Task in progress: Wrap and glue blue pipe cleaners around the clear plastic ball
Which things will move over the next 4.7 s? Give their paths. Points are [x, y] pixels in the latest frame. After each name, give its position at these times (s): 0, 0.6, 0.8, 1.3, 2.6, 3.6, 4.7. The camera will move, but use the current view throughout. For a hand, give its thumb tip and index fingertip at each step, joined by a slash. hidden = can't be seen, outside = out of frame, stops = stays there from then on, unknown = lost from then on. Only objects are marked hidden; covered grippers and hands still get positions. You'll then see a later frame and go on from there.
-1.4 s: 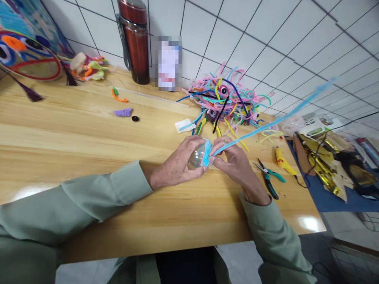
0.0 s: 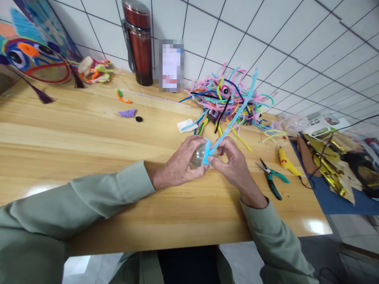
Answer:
long light blue pipe cleaner: [236, 118] [237, 118] [235, 117] [237, 116] [229, 116] [223, 120] [219, 111]
left hand: [205, 166]/[211, 143] [205, 165]/[210, 146] [205, 166]/[211, 145] [204, 167]/[213, 145] [206, 159]/[205, 141] [205, 155]/[206, 139] [205, 167]/[209, 142]
right hand: [211, 157]/[217, 154] [210, 156]/[216, 155] [210, 156]/[216, 154] [211, 154]/[217, 153] [211, 154]/[208, 147] [205, 163]/[205, 151] [205, 168]/[204, 156]

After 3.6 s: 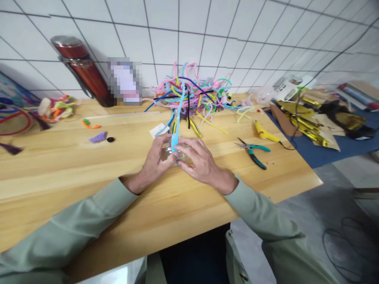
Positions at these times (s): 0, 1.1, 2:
long light blue pipe cleaner: [179, 116] [175, 109] [181, 108]
left hand: [177, 153]/[174, 138] [178, 164]/[173, 140] [183, 158]/[178, 139]

